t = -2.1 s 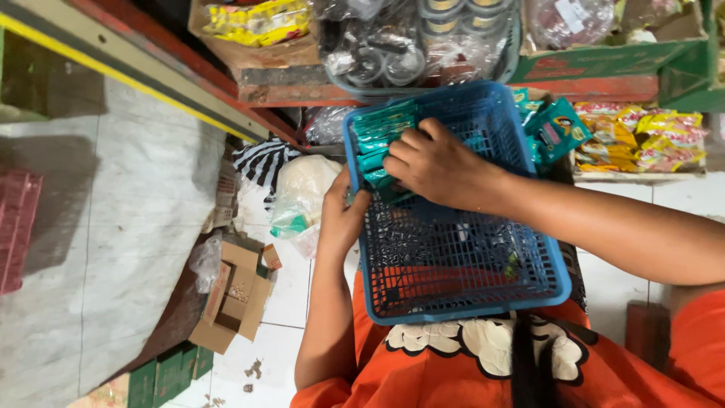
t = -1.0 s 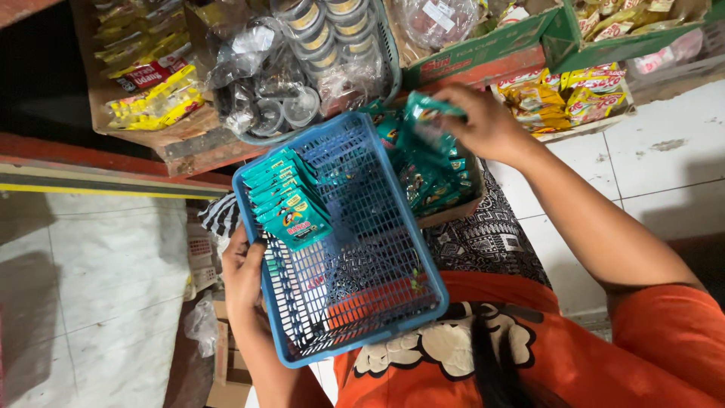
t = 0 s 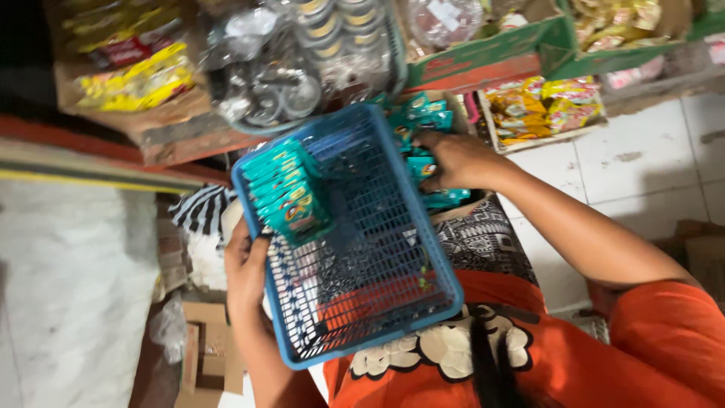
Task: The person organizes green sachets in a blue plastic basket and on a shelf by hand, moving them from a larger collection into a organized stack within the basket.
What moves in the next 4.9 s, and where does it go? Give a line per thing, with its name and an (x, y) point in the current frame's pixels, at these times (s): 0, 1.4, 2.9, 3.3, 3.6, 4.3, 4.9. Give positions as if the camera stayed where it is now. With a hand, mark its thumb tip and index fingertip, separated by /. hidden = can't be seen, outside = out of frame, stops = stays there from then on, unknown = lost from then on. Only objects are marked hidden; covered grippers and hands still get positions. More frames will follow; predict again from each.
blue plastic basket: (346, 235) (366, 230) (366, 240) (366, 240) (366, 240) (372, 233) (371, 235)
bunch of green sachets: (420, 165) (367, 185) (313, 216) (308, 206) (316, 203) (312, 231) (317, 248)
bunch of green sachets: hidden hidden hidden hidden hidden (378, 166) (366, 187)
left hand: (266, 236)/(263, 209) (280, 237)/(270, 199) (292, 240)/(287, 232) (275, 232)/(268, 228) (274, 237)/(273, 231) (278, 219)/(255, 192) (295, 223)/(251, 192)
right hand: (427, 192)/(420, 148) (373, 174)/(362, 150) (328, 218)/(308, 205) (318, 186)/(303, 172) (320, 192)/(313, 178) (318, 219)/(293, 186) (369, 195)/(364, 158)

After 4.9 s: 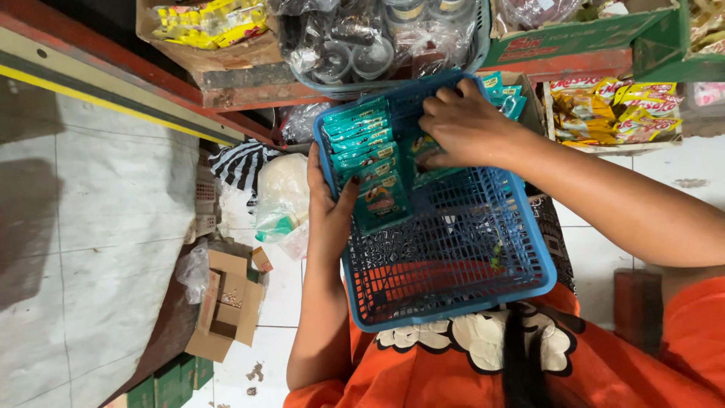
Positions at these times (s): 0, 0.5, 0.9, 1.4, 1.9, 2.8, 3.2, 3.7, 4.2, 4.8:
bunch of green sachets: (434, 156) (428, 148) (406, 141) (390, 159) (396, 140) (403, 137) (383, 155) (370, 165) (376, 206) (358, 193)
left hand: (356, 180)/(318, 141) (356, 176)/(318, 140) (356, 178)/(321, 138) (378, 201)/(377, 179) (354, 181)/(354, 169) (359, 181)/(360, 171) (344, 177)/(343, 176) (356, 183)/(347, 163) (330, 177)/(324, 157) (343, 171)/(341, 149)
right hand: (432, 167)/(434, 128) (432, 159)/(429, 125) (412, 136)/(411, 106) (400, 155)/(395, 137) (420, 125)/(415, 104) (451, 105)/(452, 94) (409, 149)/(411, 140) (399, 167)/(408, 154) (390, 199)/(393, 191) (372, 215)/(374, 187)

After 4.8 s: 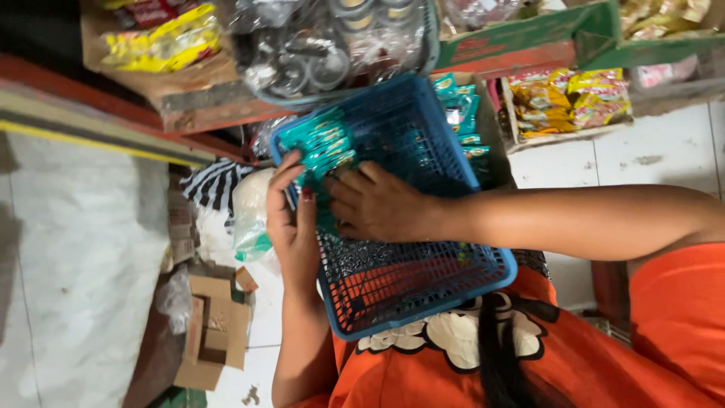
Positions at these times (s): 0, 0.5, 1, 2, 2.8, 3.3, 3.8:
bunch of green sachets: (326, 210) (341, 222) (349, 228) stops
bunch of green sachets: hidden hidden (454, 100) (438, 105) (485, 78) (398, 143) (409, 120)
left hand: (305, 192)/(300, 170) (309, 190)/(278, 159) (301, 196)/(275, 158) (299, 194)/(278, 154) (298, 198)/(278, 160) (297, 202)/(273, 161) (304, 192)/(259, 158)
right hand: (340, 231)/(339, 204) (346, 218)/(339, 175) (471, 132)/(465, 106) (434, 127)/(436, 91) (490, 77)/(495, 58) (399, 139)/(398, 118) (418, 133)/(413, 123)

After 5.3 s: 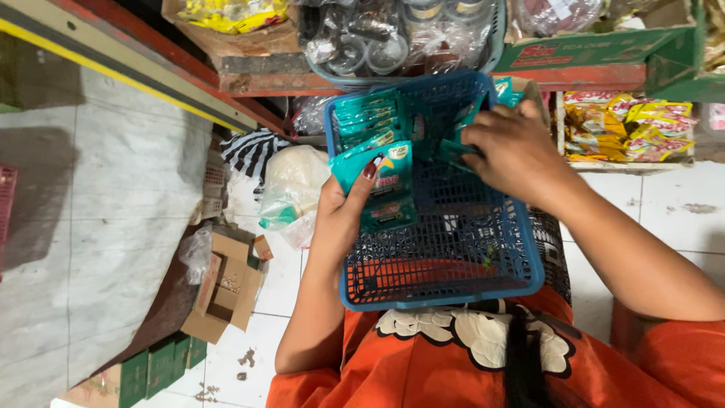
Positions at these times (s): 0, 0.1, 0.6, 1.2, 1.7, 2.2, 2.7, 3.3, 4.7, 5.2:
bunch of green sachets: (374, 168) (374, 172) (376, 178) (377, 216) (384, 216) (381, 217) (376, 226) (376, 226) hidden hidden
small bunch of green sachets: (462, 136) (460, 136) (461, 128) (461, 128) (447, 128) (434, 128) (371, 163) (357, 161) (373, 241) (375, 233)
left hand: (371, 173)/(378, 155) (368, 173)/(372, 152) (356, 172)/(378, 157) (387, 230)/(360, 170) (379, 227)/(345, 152) (387, 217)/(356, 153) (355, 181)/(361, 168) (358, 184)/(349, 153) (367, 236)/(364, 232) (365, 217)/(367, 213)
right hand: (464, 160)/(468, 143) (468, 159)/(471, 143) (400, 192)/(401, 179) (388, 232)/(380, 198) (426, 127)/(393, 112) (447, 123)/(445, 112) (457, 156)/(437, 116) (451, 113)/(447, 108) (400, 233)/(398, 227) (397, 231)/(393, 225)

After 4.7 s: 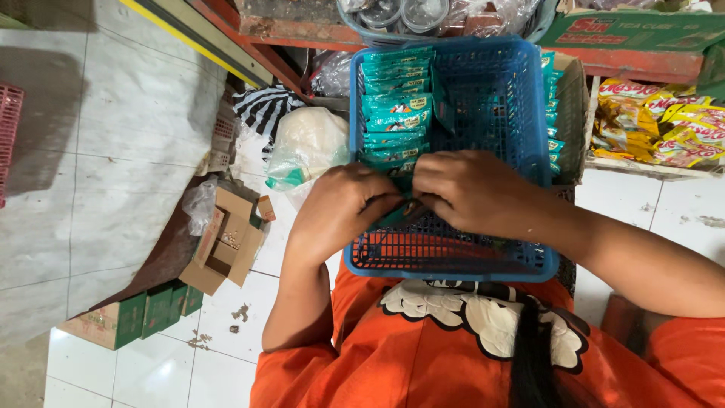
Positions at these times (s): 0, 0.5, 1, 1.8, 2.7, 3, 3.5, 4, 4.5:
blue plastic basket: (450, 162) (450, 162) (450, 162) (450, 162) (445, 168) (429, 165) (424, 168) (412, 164) (414, 164)
single green sachet: (442, 104) (442, 104) (442, 104) (435, 166) (395, 214) stops
left hand: (394, 201)/(391, 196) (393, 182)/(396, 178) (401, 198)/(396, 165) (363, 143)/(358, 125) (366, 139)/(361, 102) (351, 141)/(349, 108) (351, 139)/(357, 127) (343, 139)/(345, 130) (342, 137)/(344, 126)
right hand: (428, 203)/(427, 196) (424, 201)/(421, 194) (423, 193)/(431, 182) (466, 172)/(457, 173) (646, 138)/(638, 123) (597, 146)/(598, 126) (545, 147)/(542, 132) (546, 153)/(548, 116) (547, 160)/(540, 133)

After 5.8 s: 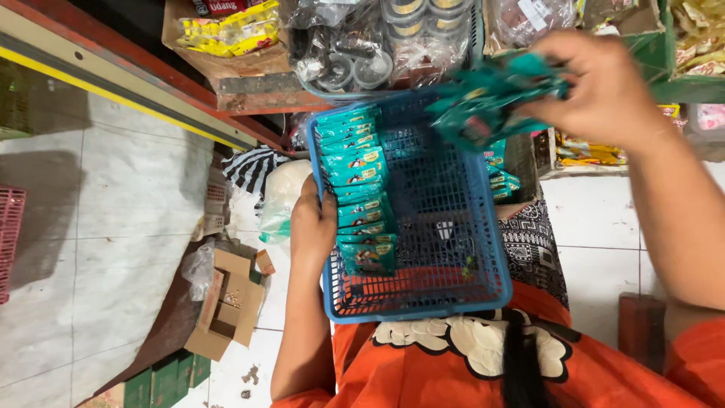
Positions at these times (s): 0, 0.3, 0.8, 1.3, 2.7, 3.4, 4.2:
stack of green sachets: (493, 100) (414, 128) (413, 140) (418, 148) (414, 128) (433, 133) (433, 133)
handful of green sachets: hidden hidden hidden hidden hidden (492, 175) (540, 125)
right hand: (523, 113)/(526, 78) (430, 142)/(420, 121) (426, 164)/(410, 122) (432, 174)/(407, 128) (424, 148)/(413, 97) (517, 188)/(500, 174) (558, 142)/(548, 101)

